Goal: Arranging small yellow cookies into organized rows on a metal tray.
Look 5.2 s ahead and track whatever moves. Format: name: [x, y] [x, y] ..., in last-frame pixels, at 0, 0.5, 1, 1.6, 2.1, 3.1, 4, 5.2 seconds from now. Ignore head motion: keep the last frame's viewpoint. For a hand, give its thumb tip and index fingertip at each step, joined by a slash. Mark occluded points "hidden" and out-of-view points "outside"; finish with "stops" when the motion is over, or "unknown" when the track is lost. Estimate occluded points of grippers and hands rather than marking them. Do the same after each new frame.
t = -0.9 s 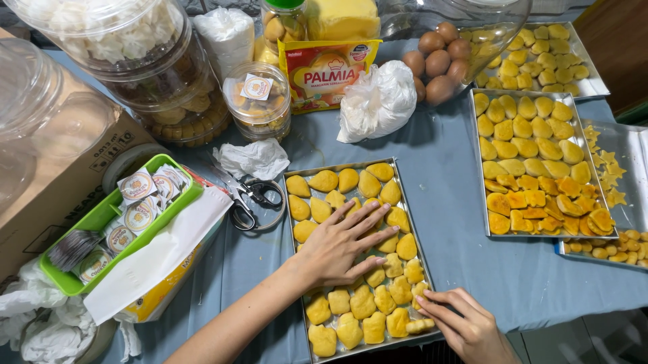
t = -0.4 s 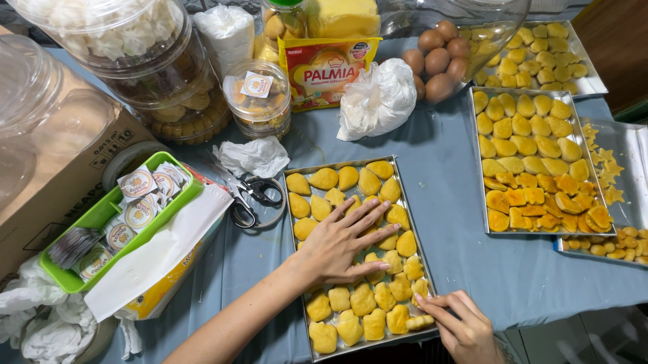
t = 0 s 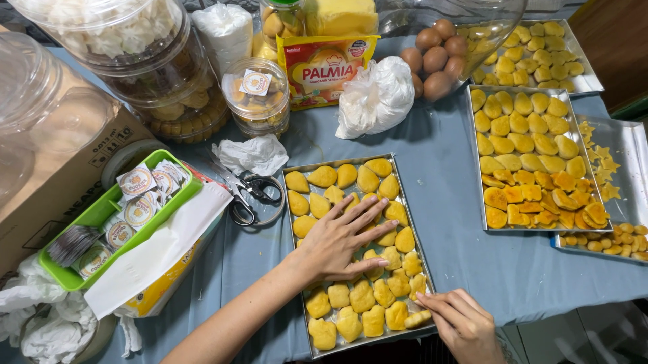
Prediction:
left hand: [385, 264]/[399, 220] [384, 265]/[399, 220] [385, 264]/[399, 221] [385, 264]/[399, 220] [419, 302]/[425, 297] [421, 299]/[410, 289] [419, 290]/[414, 288] [352, 238]/[329, 194]
right hand: [427, 306]/[418, 297] [423, 321]/[412, 300] [415, 320]/[416, 307] [425, 326]/[412, 299] [426, 320]/[426, 309] [433, 320]/[422, 308] [434, 316]/[421, 296] [353, 264]/[362, 202]

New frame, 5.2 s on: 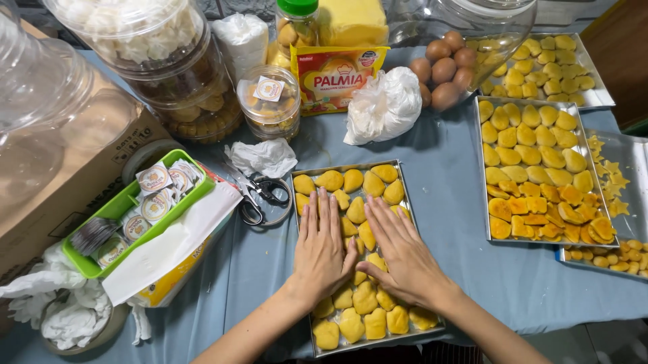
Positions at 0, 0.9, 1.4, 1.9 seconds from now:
left hand: [354, 240]/[334, 196] [351, 231]/[320, 192] [350, 240]/[324, 202] [366, 271]/[353, 229]
right hand: [354, 265]/[365, 205] [351, 239]/[369, 185] [361, 245]/[367, 199] [362, 282]/[356, 241]

